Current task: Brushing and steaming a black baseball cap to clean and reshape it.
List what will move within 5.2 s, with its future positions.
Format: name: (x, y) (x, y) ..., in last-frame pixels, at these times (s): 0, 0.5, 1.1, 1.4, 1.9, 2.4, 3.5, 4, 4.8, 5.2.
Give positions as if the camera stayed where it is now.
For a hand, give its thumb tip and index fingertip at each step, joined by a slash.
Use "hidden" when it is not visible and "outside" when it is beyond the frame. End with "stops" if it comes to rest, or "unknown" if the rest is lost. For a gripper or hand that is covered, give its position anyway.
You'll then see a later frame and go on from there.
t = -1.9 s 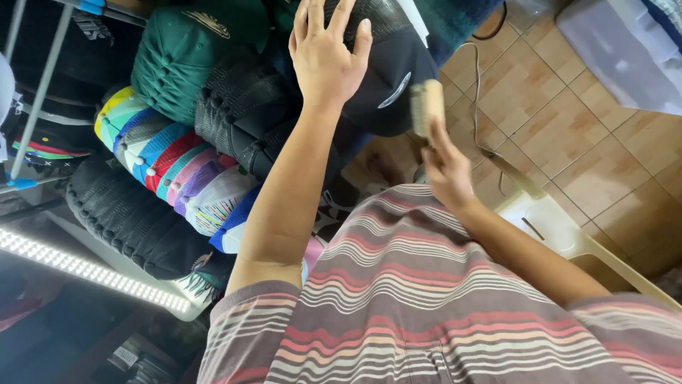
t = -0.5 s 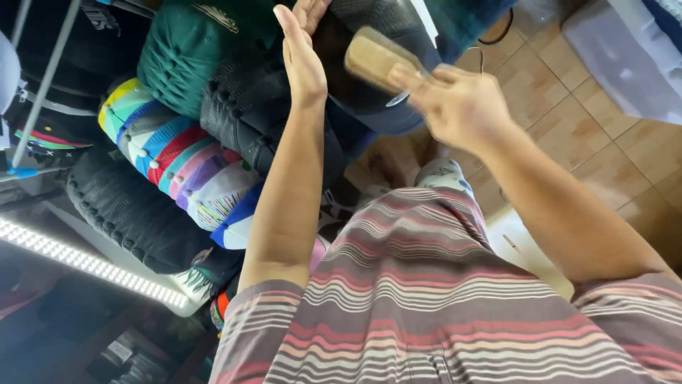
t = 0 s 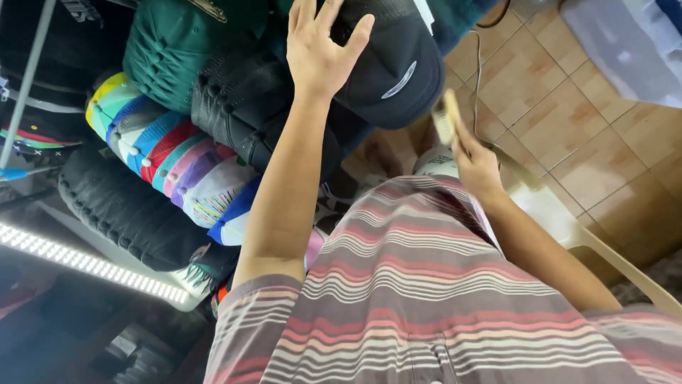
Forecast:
black mesh cap with round logo: (386, 51) (386, 51) (386, 51) (386, 51) (386, 51) (386, 51) (386, 51) (386, 51) (386, 51) (363, 50)
wooden bristle brush: (449, 122) (430, 4) (437, 25) (435, 95) (345, 118) (472, 114) outside outside outside outside
left hand: (366, 20)/outside (365, 21)/outside (366, 20)/outside (365, 21)/outside (362, 23)/outside (366, 26)/outside (356, 81)/(300, 54) (333, 84)/(294, 72) (337, 44)/(314, 30) (318, 39)/(297, 22)
right hand: (455, 145)/(457, 121) (430, 14)/outside (438, 54)/(446, 20) (443, 131)/(445, 102) (368, 129)/(332, 123) (484, 149)/(482, 123) outside (478, 8)/(476, 6) (355, 27)/outside (347, 3)/outside

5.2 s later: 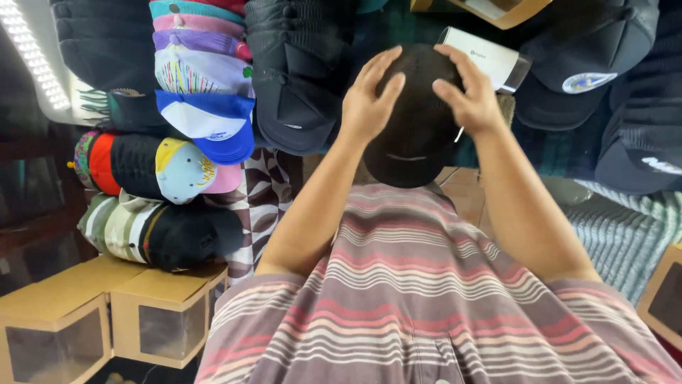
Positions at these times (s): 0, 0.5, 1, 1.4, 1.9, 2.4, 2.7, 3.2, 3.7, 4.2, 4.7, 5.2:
black mesh cap with round logo: (413, 115) (418, 121) (423, 120) (419, 113) (412, 116) (407, 114) (414, 116) (416, 125) (413, 176) (455, 184) (484, 161) (422, 150)
left hand: (399, 78)/(399, 51) (361, 124)/(364, 110) (371, 145)/(378, 143) (368, 138)/(383, 137) (365, 150)/(377, 146) (362, 141)/(371, 142) (366, 135)/(357, 112) (363, 147)/(356, 79) (344, 155)/(365, 136) (407, 116)/(426, 107) (398, 106)/(422, 98) (360, 99)/(388, 107)
right hand: (437, 83)/(438, 49) (464, 140)/(468, 125) (454, 153)/(453, 146) (450, 144)/(448, 135) (457, 150)/(434, 153) (452, 141)/(441, 138) (464, 145)/(480, 113) (470, 154)/(493, 91) (503, 182)/(505, 174) (547, 218)/(518, 180) (628, 163)/(564, 126) (529, 122)/(494, 104)

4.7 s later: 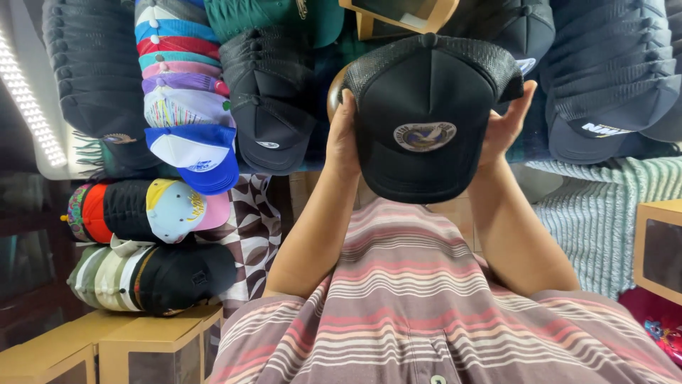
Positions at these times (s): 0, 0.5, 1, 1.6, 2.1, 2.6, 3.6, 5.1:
black mesh cap with round logo: (426, 117) (384, 126) (369, 124) (369, 132) (364, 142) (350, 119) (357, 125) (496, 96)
left hand: (348, 87)/(367, 79) (316, 87)/(341, 92) (287, 104)/(315, 119) (287, 103)/(321, 121) (302, 114)/(335, 129) (277, 106)/(313, 108) (289, 107)/(320, 124) (499, 108)/(467, 82)
right hand: (536, 91)/(475, 68) (459, 84)/(428, 77) (411, 103)/(395, 116) (406, 106)/(394, 112) (398, 109)/(393, 107) (373, 60)/(382, 29) (395, 125)/(386, 138) (537, 99)/(546, 82)

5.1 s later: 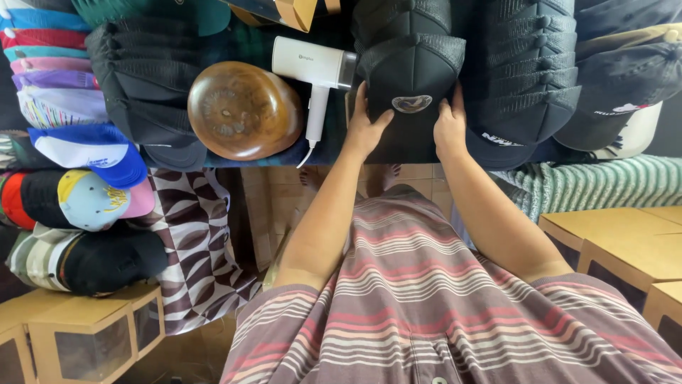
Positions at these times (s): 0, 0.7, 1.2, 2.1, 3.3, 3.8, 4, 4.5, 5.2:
black mesh cap with round logo: (410, 91) (401, 77) (405, 72) (406, 62) (406, 75) stops
black mesh cap with round logo: (165, 130) (165, 130) (165, 130) (165, 130) (181, 125) (174, 130) (125, 136) (161, 160) (226, 119)
left hand: (395, 111)/(365, 80) (376, 74)/(355, 68) (406, 63)/(360, 51) (395, 63)/(361, 59) (163, 143)/(153, 136) (155, 146)/(140, 122) (99, 135)/(92, 108) (116, 138)/(119, 105) (188, 138)/(180, 121)
right hand: (446, 98)/(459, 79) (433, 98)/(454, 61) (429, 95)/(455, 58) (430, 60)/(454, 43) (208, 141)/(227, 125) (200, 148)/(215, 135) (156, 153)/(165, 150) (206, 171)/(201, 167) (234, 52)/(229, 43)

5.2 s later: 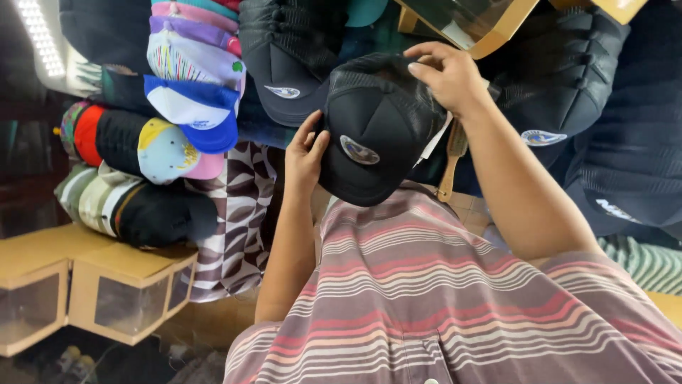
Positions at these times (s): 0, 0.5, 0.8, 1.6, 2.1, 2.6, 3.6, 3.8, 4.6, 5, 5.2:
wooden bristle brush: (455, 151) (455, 151) (455, 151) (455, 151) (455, 151) (455, 151) (455, 151) (466, 140) (419, 117) (394, 56) (342, 118)
black mesh cap with round logo: (378, 128) (384, 126) (383, 125) (393, 130) stops
left hand: (326, 134)/(320, 113) (357, 166)/(332, 132) (359, 168)/(330, 136) (355, 157)/(345, 146) (352, 156)/(346, 143) (347, 147)/(345, 141) (387, 102)/(382, 75) (380, 96)/(380, 72) (347, 91)/(361, 76) (365, 141)/(344, 88) (364, 145)/(343, 99)
right hand: (410, 66)/(406, 56) (424, 53)/(407, 63) (436, 101)/(423, 77) (398, 180)/(424, 165) (404, 179)/(422, 169) (435, 164)/(452, 144) (455, 140)/(463, 120) (448, 172)/(473, 148) (436, 165)/(442, 128) (413, 85)/(413, 53) (370, 141)/(364, 125)

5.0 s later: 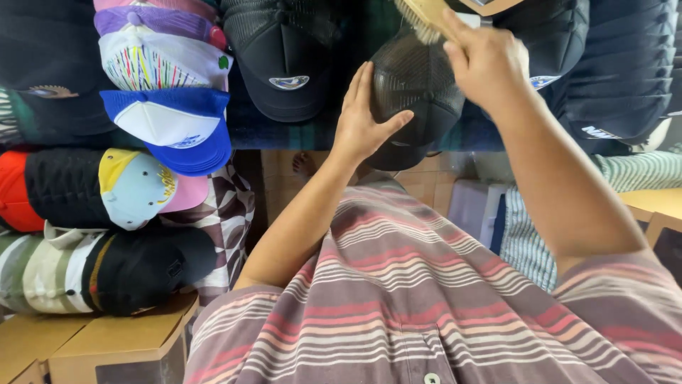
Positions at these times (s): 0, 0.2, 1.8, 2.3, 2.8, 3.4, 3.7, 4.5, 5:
wooden bristle brush: (428, 17) (398, 91) hidden (479, 122) (450, 48) (426, 37) (441, 58) (425, 87) (437, 26)
left hand: (409, 114)/(369, 62) (407, 119)/(364, 76) (366, 139)/(360, 138) (350, 109)/(352, 89) (419, 61)/(413, 37) (425, 62)/(422, 37) (425, 60)/(423, 35) (371, 50)/(367, 29) (341, 87)/(351, 69)
right hand: (451, 45)/(446, 11) (435, 109)/(421, 94) unknown

